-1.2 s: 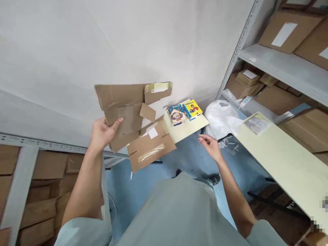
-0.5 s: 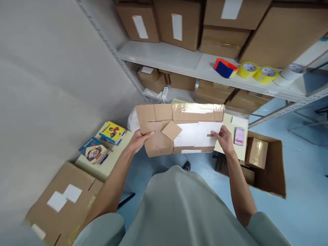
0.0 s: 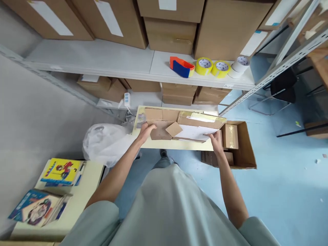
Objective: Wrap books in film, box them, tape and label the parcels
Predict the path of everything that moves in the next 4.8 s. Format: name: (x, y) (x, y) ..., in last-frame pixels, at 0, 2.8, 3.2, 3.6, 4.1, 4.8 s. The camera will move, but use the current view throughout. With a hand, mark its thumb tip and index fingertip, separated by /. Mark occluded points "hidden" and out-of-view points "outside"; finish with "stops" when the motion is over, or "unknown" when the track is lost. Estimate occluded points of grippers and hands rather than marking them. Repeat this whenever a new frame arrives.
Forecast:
small cardboard box with white labels: (183, 126) (181, 121) (181, 117) (184, 117) (183, 109) (183, 108)
left hand: (156, 126)/(155, 125) (159, 125)/(157, 123) (163, 119)/(162, 120) (168, 125)/(169, 125) (163, 126)/(168, 128) (159, 113)/(159, 117)
right hand: (208, 133)/(211, 130) (207, 115)/(198, 117) (201, 112)/(199, 111) (194, 102)/(196, 103) (201, 92)/(202, 97) (192, 101)/(199, 95)

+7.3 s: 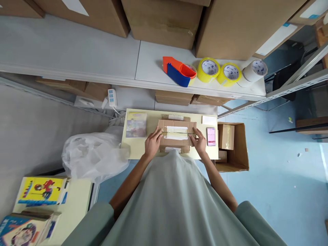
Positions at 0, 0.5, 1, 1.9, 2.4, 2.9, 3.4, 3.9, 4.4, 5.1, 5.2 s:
orange and blue tape dispenser: (179, 72) (179, 72) (177, 67) (161, 132) (160, 140) (160, 134) (152, 133) (156, 135) (155, 137) (188, 134) (188, 135)
left hand: (162, 135)/(163, 130) (152, 106)/(160, 101) (149, 99)/(153, 101) (126, 127)/(136, 124) (143, 133)/(150, 136) (152, 128)/(153, 131) (159, 127)/(160, 132) (159, 136)/(157, 126) (165, 136)/(168, 127) (164, 137)/(164, 129) (163, 136)/(163, 128)
right hand: (190, 134)/(193, 128) (187, 96)/(192, 82) (173, 76)/(181, 72) (158, 141)/(166, 133) (157, 145)/(168, 143) (153, 136)/(172, 140) (145, 133)/(163, 136) (152, 136)/(165, 138) (150, 138)/(166, 140) (183, 135)/(194, 137) (184, 135)/(193, 135)

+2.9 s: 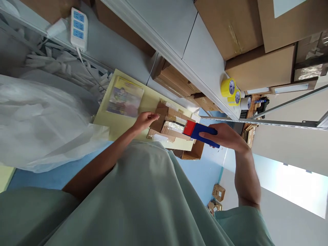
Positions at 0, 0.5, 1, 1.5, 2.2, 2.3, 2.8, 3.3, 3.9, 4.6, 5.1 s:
small cardboard box with white labels: (168, 123) (168, 123) (169, 123) (169, 124) (172, 125) (173, 125) (172, 124) (174, 125) (173, 125) (175, 126) (187, 120)
orange and blue tape dispenser: (200, 132) (189, 128) (188, 130) (186, 131) (191, 131) (189, 131) (190, 130) (212, 138) (196, 134) (199, 129) (211, 137)
left hand: (161, 114)/(157, 117) (163, 115)/(161, 119) (161, 124)/(161, 113) (167, 126)/(173, 118) (165, 126)/(167, 118) (166, 126)/(166, 117) (165, 118)/(162, 118) (165, 118)/(163, 118) (165, 117)/(163, 118) (168, 118)/(165, 121) (169, 126)/(169, 122)
right hand: (198, 133)/(209, 140) (185, 127)/(200, 134) (185, 130)/(198, 135) (183, 131)/(195, 136) (188, 131)/(193, 134) (188, 131)/(191, 132) (190, 130)/(190, 131) (211, 138)/(215, 142) (195, 136)/(195, 136) (199, 127)/(195, 132) (212, 139)/(204, 137)

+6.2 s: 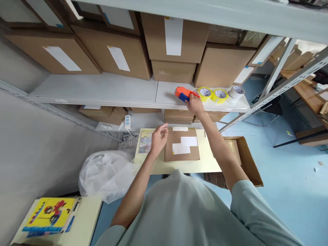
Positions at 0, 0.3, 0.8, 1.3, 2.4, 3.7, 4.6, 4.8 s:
small cardboard box with white labels: (182, 144) (182, 144) (182, 143) (188, 136) (191, 145) (186, 140) stops
left hand: (165, 131)/(168, 125) (161, 137)/(163, 132) unknown
right hand: (184, 99)/(188, 97) (185, 98)/(187, 94) (197, 138)/(198, 139) (212, 144)/(206, 142) (201, 148)/(199, 148) (204, 146)/(207, 146) (202, 149)/(205, 152) (203, 145)/(205, 147)

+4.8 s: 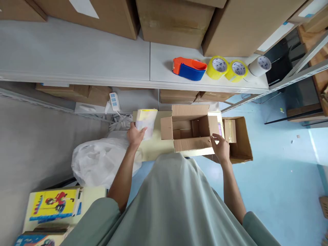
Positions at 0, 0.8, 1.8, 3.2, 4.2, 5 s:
small cardboard box with white labels: (190, 128) (213, 119) (192, 128) (189, 126) (188, 127) (183, 134)
film-wrapped book: (146, 124) (214, 141) (195, 126) (191, 130) hidden hidden
left hand: (146, 128)/(138, 124) (197, 139)/(195, 141) (186, 128)/(189, 123) (186, 148)/(182, 130) (178, 127)/(176, 122) (169, 134)/(168, 131)
right hand: (211, 135)/(211, 135) (222, 140)/(216, 136) (220, 131)/(219, 127) (205, 144)/(199, 135) (206, 125)/(205, 120) (202, 133)/(201, 131)

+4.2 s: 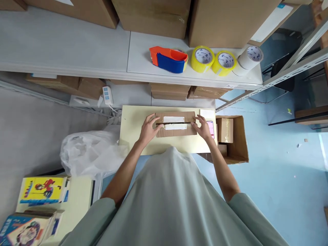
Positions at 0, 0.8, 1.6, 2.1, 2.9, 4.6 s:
small cardboard box with white labels: (176, 124) (171, 132) (173, 129) (173, 129) (173, 129) (173, 132)
orange and blue tape dispenser: (169, 59) (169, 59) (169, 59) (164, 64) (147, 133) (146, 131)
left hand: (162, 124)/(160, 118) (153, 130)/(153, 127) (134, 90)/(136, 81) (110, 115)/(117, 114) (122, 135)/(125, 130) (155, 133)/(153, 127)
right hand: (191, 122)/(192, 118) (187, 131)/(188, 129) (167, 74)/(173, 61) (162, 72)/(173, 62) (146, 143)/(152, 132) (140, 131)/(156, 132)

